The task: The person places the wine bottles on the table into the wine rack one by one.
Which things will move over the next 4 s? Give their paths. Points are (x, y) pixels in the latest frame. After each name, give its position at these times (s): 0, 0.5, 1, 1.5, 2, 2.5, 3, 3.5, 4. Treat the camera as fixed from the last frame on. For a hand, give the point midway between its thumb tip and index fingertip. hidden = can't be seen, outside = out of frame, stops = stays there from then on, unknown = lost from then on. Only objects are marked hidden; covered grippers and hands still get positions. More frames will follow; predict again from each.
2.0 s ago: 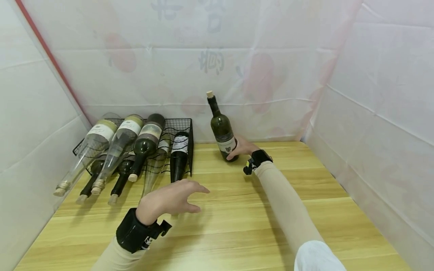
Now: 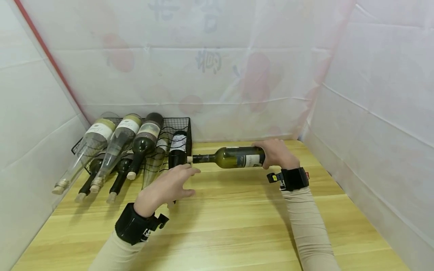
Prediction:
dark green wine bottle with gray and white label: (230, 157) (221, 164) (212, 172) (212, 172) (212, 170) (211, 167) (209, 160) (194, 151) hidden
left hand: (199, 184) (199, 174) (196, 182) (195, 185) (194, 185) (191, 178) (182, 175) (171, 171) unknown
right hand: (261, 156) (253, 159) (243, 163) (242, 163) (243, 162) (243, 157) (249, 158) (248, 163) unknown

